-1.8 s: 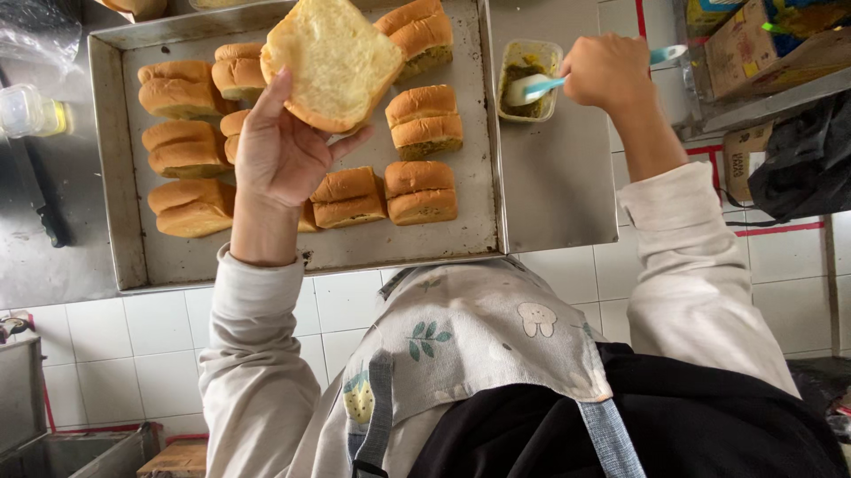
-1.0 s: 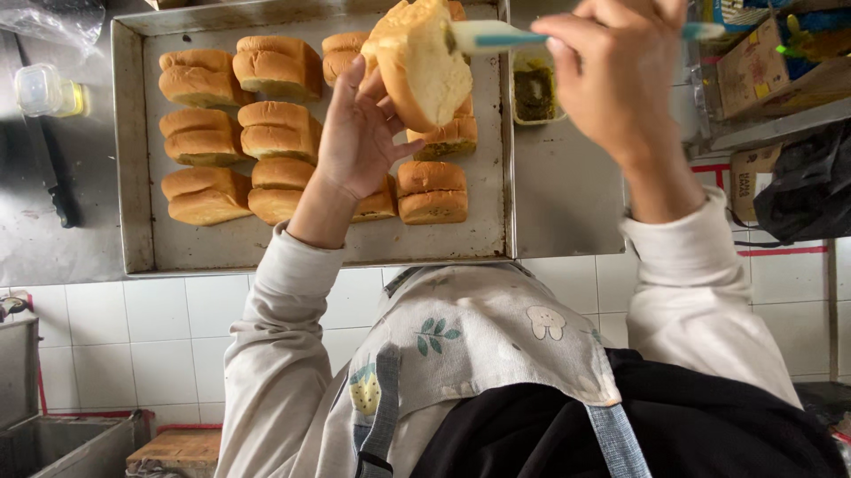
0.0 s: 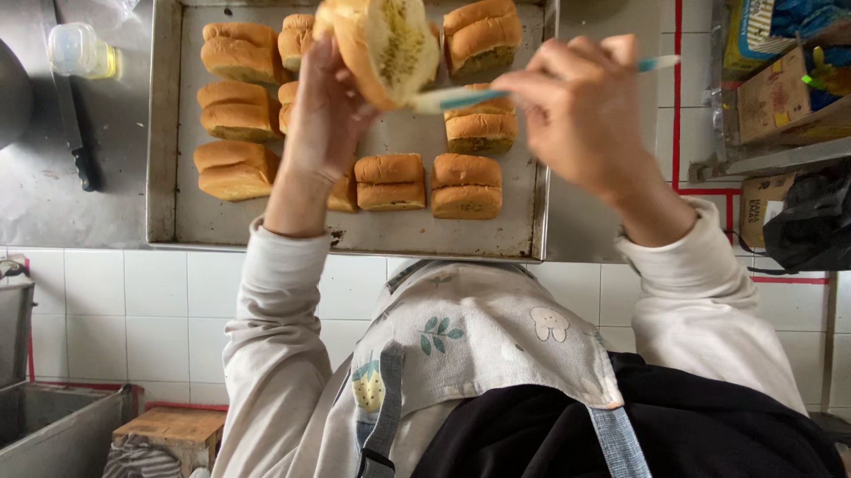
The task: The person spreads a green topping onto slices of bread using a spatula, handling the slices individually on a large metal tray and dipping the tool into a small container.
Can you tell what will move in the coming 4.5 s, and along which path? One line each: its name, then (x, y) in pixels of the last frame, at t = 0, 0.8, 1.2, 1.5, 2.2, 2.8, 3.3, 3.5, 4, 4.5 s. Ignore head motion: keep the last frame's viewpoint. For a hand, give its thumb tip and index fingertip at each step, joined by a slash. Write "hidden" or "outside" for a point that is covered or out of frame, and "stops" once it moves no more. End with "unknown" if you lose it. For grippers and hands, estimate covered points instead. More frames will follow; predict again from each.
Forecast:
teal and white spatula: (473, 97) (649, 94) (600, 109) (598, 110) (638, 79) outside (488, 36) (485, 52) (613, 22) (592, 101)
thick split bread slice: (380, 48) (414, 126) stops
thick split bread slice: (426, 53) (426, 53) (426, 53) (426, 53) (422, 56) (431, 20) (429, 17) (414, 17) outside (409, 17)
left hand: (325, 43)/(365, 22) (507, 107)/(491, 90) (590, 66)/(577, 65) (581, 65)/(570, 65) (430, 94)/(426, 59) outside/(405, 3) outside/(405, 4) outside/(394, 1) (405, 9)/(407, 19) (410, 86)/(403, 87)
right hand: (535, 84)/(511, 83) (681, 103)/(668, 99) (637, 110)/(615, 114) (625, 113)/(619, 103) (661, 92)/(660, 75) outside unknown

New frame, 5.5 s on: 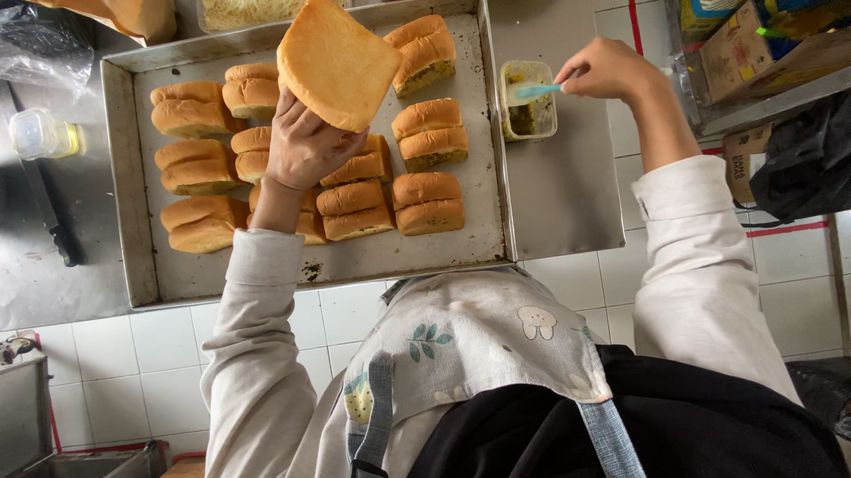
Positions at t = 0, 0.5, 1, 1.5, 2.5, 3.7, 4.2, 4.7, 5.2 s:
teal and white spatula: (543, 90) (477, 42) (395, 18) (398, 37) (620, 6) (555, 109) (535, 30) (444, 58) (314, 26)
thick split bread slice: (336, 64) (369, 67) (357, 69) (362, 57) (358, 75) (341, 91) stops
thick split bread slice: (253, 90) (253, 90) (253, 90) (253, 90) (253, 90) (253, 90) (253, 90) (274, 74) (243, 38)
left hand: (360, 122)/(356, 116) (378, 130)/(377, 124) (372, 124)/(373, 113) (381, 127)/(378, 112) (346, 70)/(361, 63) (512, 154)/(494, 99) (233, 108)/(233, 108) (297, 95)/(278, 71) (205, 5)/(241, 18)
right hand: (569, 89)/(562, 82) (532, 45)/(516, 37) (467, 25)/(425, 31) (457, 33)/(421, 37) (666, 31)/(661, 20) (584, 108)/(574, 100) (564, 39)/(554, 30) (468, 73)/(460, 59) (344, 33)/(330, 22)

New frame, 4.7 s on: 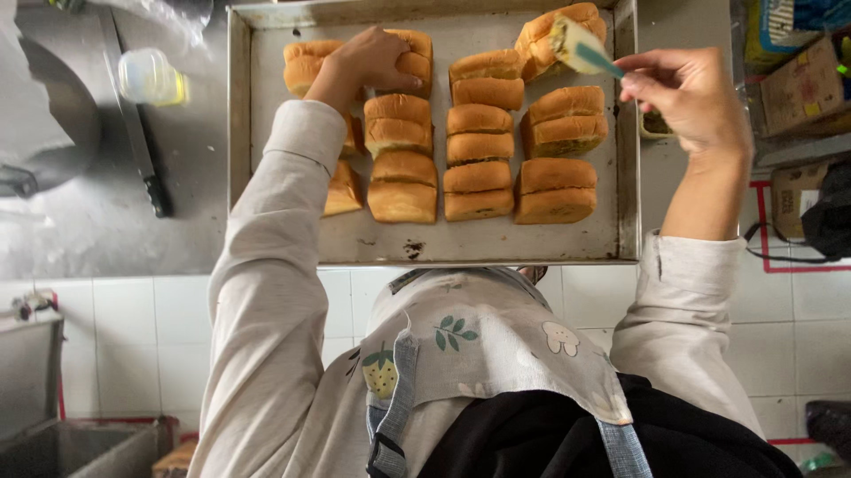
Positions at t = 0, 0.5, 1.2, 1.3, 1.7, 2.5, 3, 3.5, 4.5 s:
teal and white spatula: (601, 62) (481, 17) (455, 56) outside outside (669, 107) (653, 94) (645, 90) (483, 54)
thick split bread slice: (403, 61) (408, 24) (380, 19) (386, 21) (387, 10) outside (394, 3) (405, 11) (428, 12)
left hand: (412, 84)/(395, 59) outside/(388, 3) outside outside outside (403, 58)/(394, 62) (401, 65)/(399, 65) (407, 68)/(404, 75) (430, 81)/(423, 84)
right hand: (624, 79)/(617, 65) (510, 27)/(500, 15) (502, 29)/(481, 39) outside/(484, 9) (514, 22)/(486, 19) (695, 122)/(697, 120) (663, 118)/(663, 108) (671, 106)/(667, 97) (531, 52)/(514, 48)

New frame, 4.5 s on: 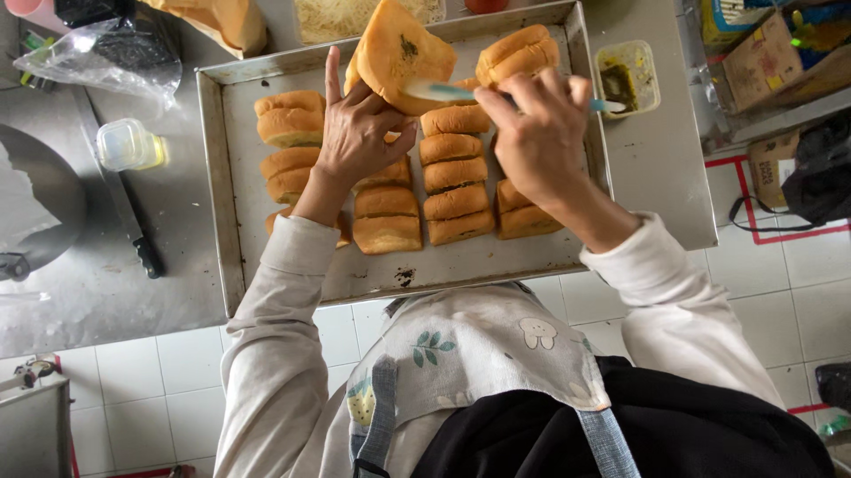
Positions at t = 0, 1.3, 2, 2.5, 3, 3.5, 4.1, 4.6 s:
teal and white spatula: (457, 93) (542, 18) (704, 64) (622, 72) (637, 69) (654, 20) (539, 19) (440, 98)
thick split bread slice: (400, 57) (362, 71) (373, 86) stops
thick split bread slice: (386, 171) (386, 171) (386, 171) (386, 171) (386, 171) (386, 171) (382, 142) (356, 86)
left hand: (410, 120)/(404, 124) (357, 63)/(364, 66) (484, 56)/(482, 5) (592, 37)/(594, 35) (590, 33)/(609, 28) (395, 59)/(397, 63) (400, 167)/(383, 152) (333, 87)/(342, 82)
right hand: (503, 86)/(486, 84) (576, 34)/(557, 19) (731, 83)/(726, 73) (645, 85)/(643, 83) (651, 93)/(648, 78) (672, 56)/(673, 29) (566, 50)/(557, 26) (479, 91)/(467, 84)

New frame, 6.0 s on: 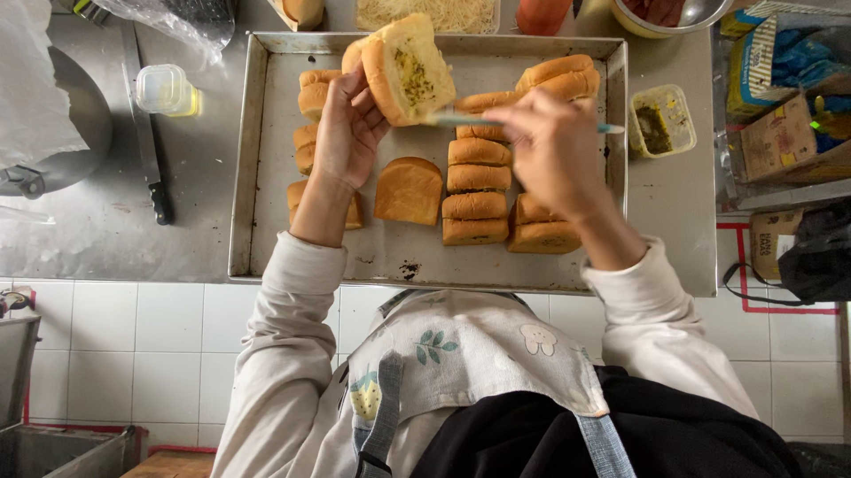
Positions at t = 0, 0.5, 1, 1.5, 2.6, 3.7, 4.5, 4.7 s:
teal and white spatula: (473, 119) (477, 78) (492, 65) (481, 113) (673, 116) (524, 114) (400, 181) (392, 205)
thick split bread slice: (406, 69) (432, 87) (418, 78) (426, 77) (447, 76) (465, 101) (340, 80) (360, 90)
thick split bread slice: (408, 191) (408, 191) (408, 191) (408, 191) (408, 191) (408, 191) (405, 198) (405, 209)
left hand: (352, 80)/(381, 70) (440, 156)/(443, 138) (438, 150)/(438, 131) (445, 146)/(444, 128) (452, 144)/(455, 128) (462, 167)/(458, 153) (235, 19)/(322, 62) (284, 16)/(353, 70)
right hand: (518, 118)/(493, 109) (533, 78)/(502, 78) (550, 63)/(520, 69) (539, 113)/(511, 113) (686, 130)/(686, 121) (564, 123)/(555, 115) (424, 201)/(429, 184) (421, 212)/(420, 200)

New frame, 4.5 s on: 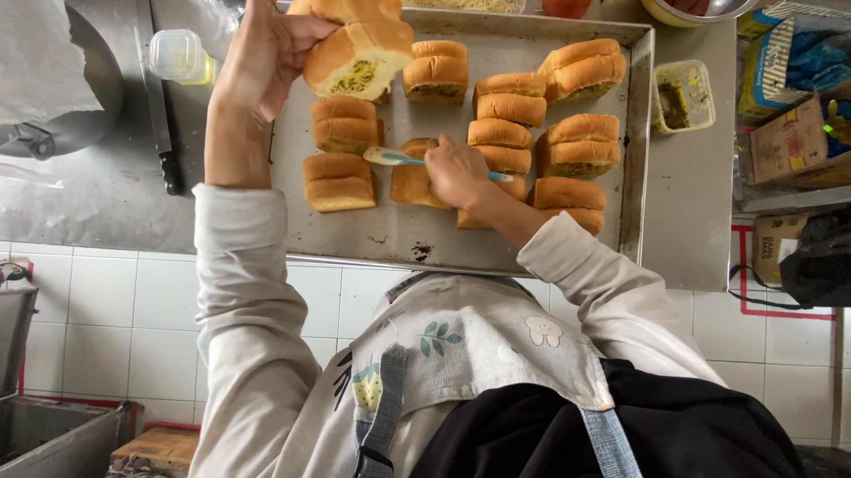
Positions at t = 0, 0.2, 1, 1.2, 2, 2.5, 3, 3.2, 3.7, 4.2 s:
teal and white spatula: (410, 159) (401, 183) (399, 205) (470, 168) (767, 61) (801, 116) (737, 117) (739, 118) (749, 134) (777, 133)
small plastic tub of green topping: (683, 97) (683, 97) (683, 97) (683, 97) (683, 97) (684, 99) (719, 90) (729, 87) (680, 135) (689, 143)
thick split bread slice: (356, 48) (376, 59) (424, 110) stops
left hand: outside/(339, 29) outside/(369, 39) (377, 53)/(394, 67) (295, 39)/(320, 42) (627, 92)/(620, 103) (642, 55)/(696, 67) (677, 47)/(707, 67) (685, 45)/(709, 65) (635, 133)/(667, 142) (609, 210)/(617, 202)
right hand: (433, 181)/(439, 165) (430, 192)/(429, 180) (423, 212)/(419, 186) (472, 201)/(482, 173) (719, 89)/(721, 88) (839, 126)/(832, 106) (756, 129)/(752, 123) (764, 131)/(760, 118) (731, 151)/(739, 146) (718, 161)/(739, 151)

